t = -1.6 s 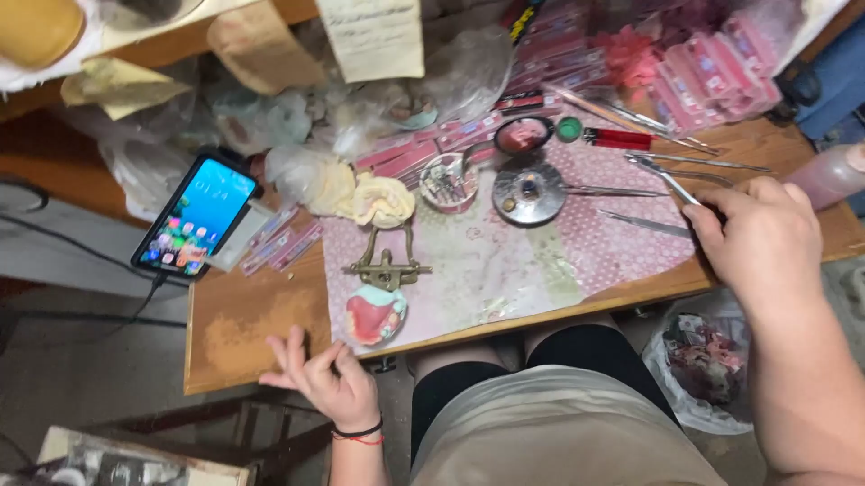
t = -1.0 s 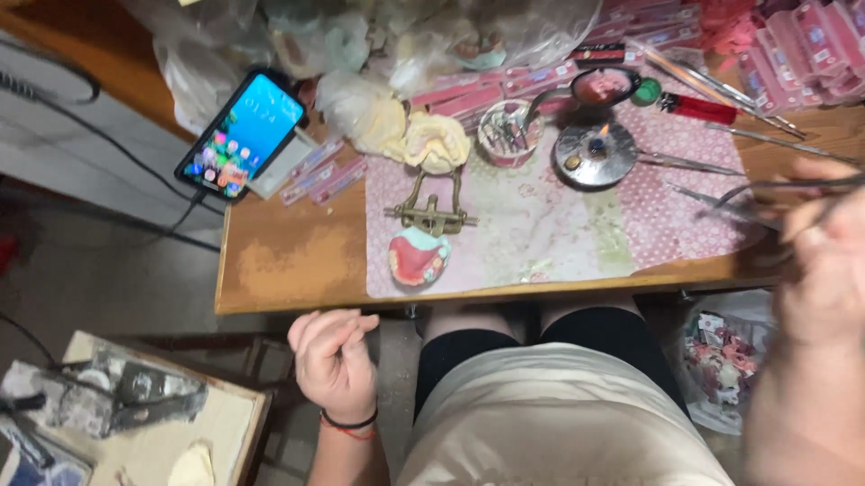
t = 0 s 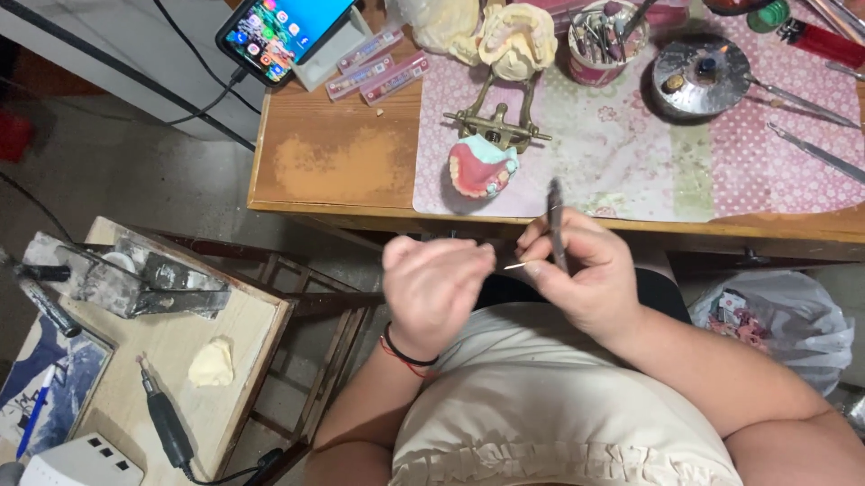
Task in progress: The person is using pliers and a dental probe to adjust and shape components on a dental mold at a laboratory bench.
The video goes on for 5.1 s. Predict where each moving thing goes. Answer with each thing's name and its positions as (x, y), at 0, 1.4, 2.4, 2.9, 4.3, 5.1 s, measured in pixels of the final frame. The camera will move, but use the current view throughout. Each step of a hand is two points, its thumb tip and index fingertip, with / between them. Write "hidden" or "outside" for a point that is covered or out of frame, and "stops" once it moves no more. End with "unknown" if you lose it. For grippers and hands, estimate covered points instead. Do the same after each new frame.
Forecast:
steel pliers: (556, 229) (538, 269) (546, 271) (550, 288) (545, 286) (545, 280)
left hand: (483, 265)/(497, 259) (515, 267)/(499, 267) (531, 278)/(517, 259) (538, 289)/(529, 283) (533, 286)/(524, 281) (540, 291)/(528, 283)
right hand: (522, 266)/(527, 261) (536, 269)/(524, 273) (540, 261)/(526, 283) (522, 292)/(533, 310) (525, 279)/(534, 310) (532, 268)/(530, 276)

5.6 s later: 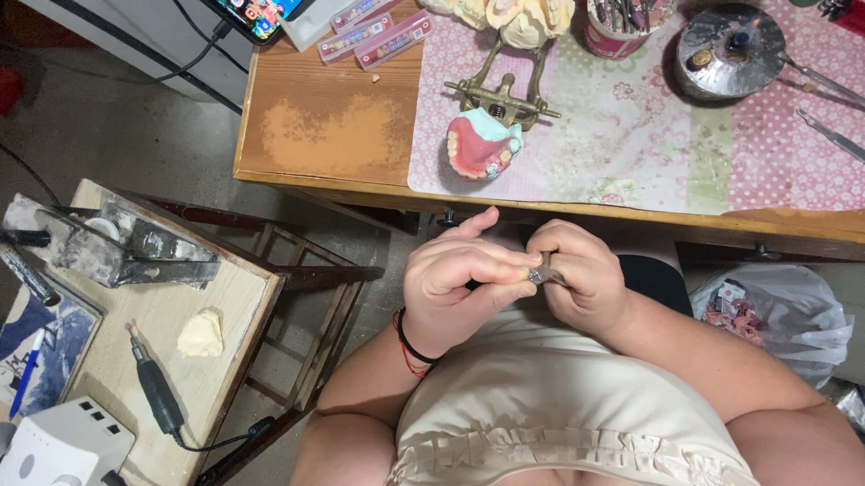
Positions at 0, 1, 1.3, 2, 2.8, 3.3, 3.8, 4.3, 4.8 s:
steel pliers: (546, 271) (536, 267) (564, 226) (578, 268) (539, 252) (526, 259) stops
small wire clasp: hidden hidden hidden (531, 262) (500, 244) (496, 245) stops
left hand: (538, 286)/(527, 275) (525, 271)/(513, 262) (508, 258)/(513, 251) (532, 272)/(524, 265) (496, 249)/(486, 248) stops
right hand: (534, 256)/(534, 278) (526, 254)/(522, 276) (528, 265)/(522, 248) (532, 267)/(539, 261) (543, 285)/(501, 268) (540, 301)/(489, 270) (541, 302)/(493, 279) (540, 293)/(502, 283) (541, 280)/(509, 284)

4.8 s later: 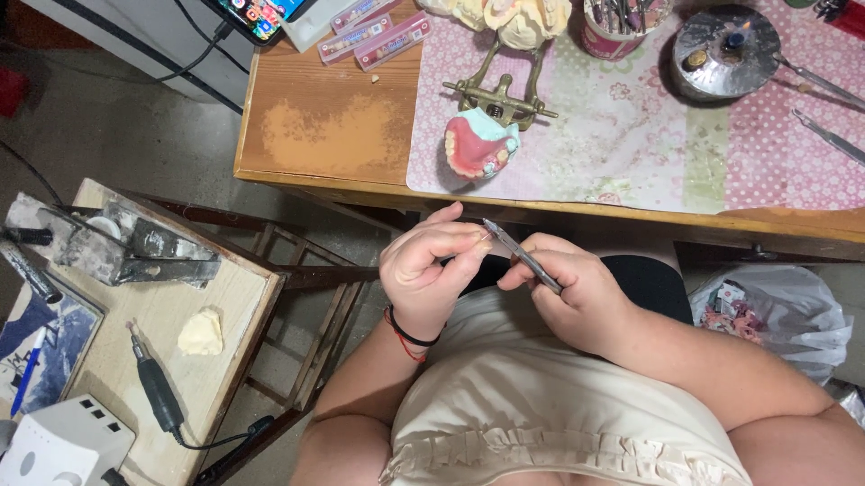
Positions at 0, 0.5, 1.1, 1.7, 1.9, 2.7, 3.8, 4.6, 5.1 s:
steel pliers: (522, 255) (522, 252) (519, 255) (520, 263) (521, 269) (522, 271) (561, 256) (763, 159) (763, 159)
small wire clasp: (488, 239) (488, 234) (486, 233) (481, 238) (480, 242) (478, 246) (491, 254) (546, 238) hidden
left hand: (490, 240)/(479, 241) (495, 242)/(487, 220) (490, 242)/(488, 220) (486, 248)/(485, 235) (487, 255)/(485, 241) (486, 256)/(487, 244) (493, 254)/(497, 254) (535, 235)/(538, 233) (510, 228)/(506, 223)
right hand: (537, 278)/(506, 281) (540, 272)/(509, 275) (536, 276)/(505, 281) (532, 289)/(509, 303) (532, 299)/(509, 314) (540, 307)/(517, 323) (585, 292)/(550, 281) (565, 245)/(573, 226) (553, 208)/(549, 201)

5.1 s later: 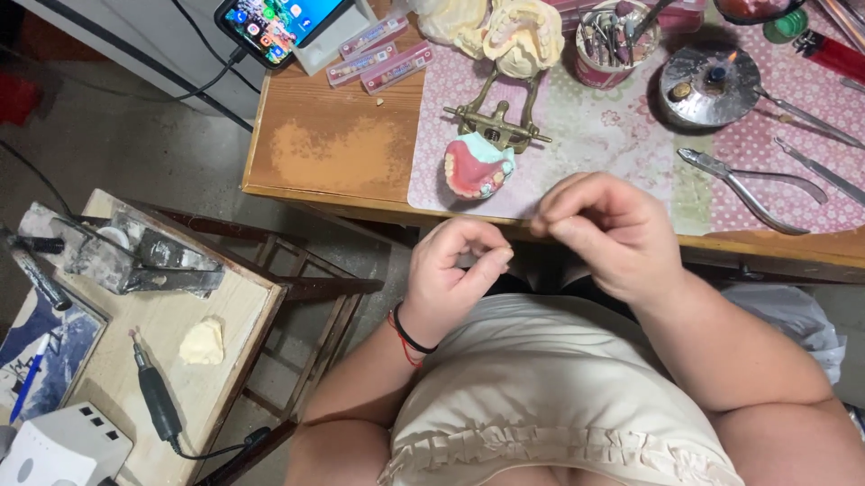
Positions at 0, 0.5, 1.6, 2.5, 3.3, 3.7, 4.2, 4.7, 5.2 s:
left hand: (507, 245)/(504, 240) (511, 269)/(511, 264) (494, 193)/(474, 182) (486, 188)/(473, 186) stops
right hand: (548, 227)/(545, 221) (513, 276)/(527, 250) (489, 173)/(500, 175) (499, 176)/(479, 165) stops

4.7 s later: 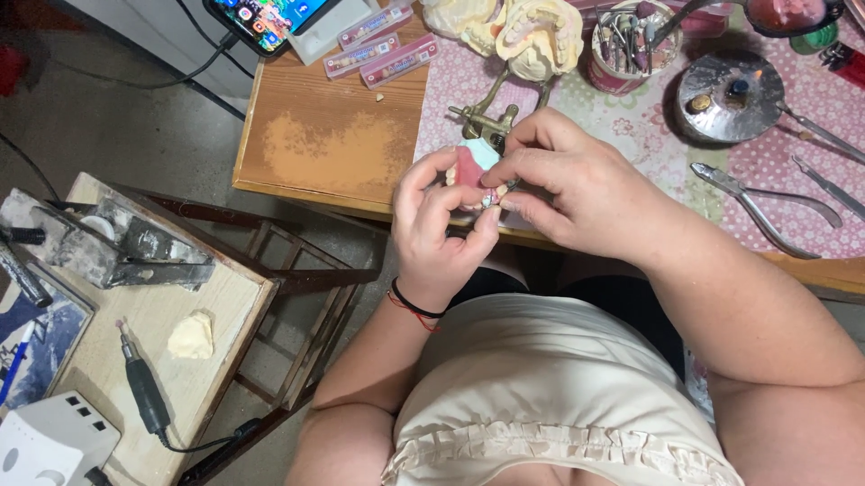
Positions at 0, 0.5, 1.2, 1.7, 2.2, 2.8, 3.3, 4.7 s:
small wire clasp: (492, 196) (492, 197) (494, 195) (493, 196) (493, 196) (490, 197) hidden (605, 287)
left hand: (491, 203)/(477, 195) (488, 203)/(477, 195) (490, 202)/(478, 196) (489, 201)/(477, 198) (487, 202)/(478, 198) (486, 203)/(479, 198) (503, 223)/(480, 197) (608, 289)/(602, 294)
right hand: (501, 197)/(487, 181) (502, 196)/(488, 178) (504, 199)/(491, 178) (502, 197)/(491, 176) (502, 198)/(488, 179) (504, 199)/(489, 183) (523, 204)/(518, 200) (778, 246)/(818, 239)

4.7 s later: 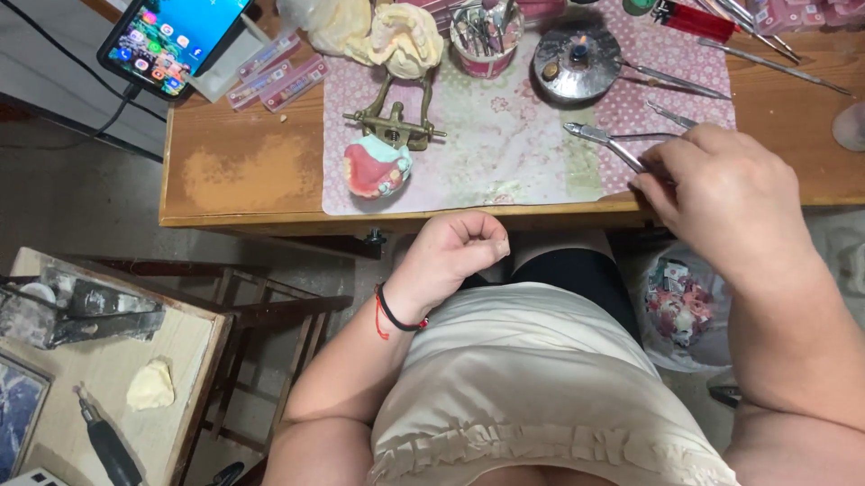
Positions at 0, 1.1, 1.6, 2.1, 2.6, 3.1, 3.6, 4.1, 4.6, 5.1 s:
steel pliers: (627, 147) (574, 247) (558, 247) (559, 253) (561, 262) (565, 255) (566, 261) (569, 263) (575, 272) (587, 289)
small wire clasp: (503, 244) (518, 253) (511, 252) (513, 256) (515, 260) (518, 258) (521, 266) (524, 267) (527, 267) (537, 283)
left hand: (506, 246)/(502, 252) (512, 260)/(508, 264) (512, 260)/(507, 265) (513, 262)/(507, 267) (514, 270)/(507, 276) (504, 271)/(515, 274) (526, 276)/(513, 284) (527, 275)/(514, 283) (526, 276)/(517, 283) (523, 292)/(521, 298)
right hand: (642, 180)/(668, 166) (609, 256)/(576, 249) (595, 242)/(567, 249) (603, 242)/(576, 250) (586, 263)/(593, 277) (606, 243)/(601, 265) (609, 243)/(608, 265) (609, 255)/(605, 272) (617, 281)/(604, 303) (645, 308)/(635, 325)

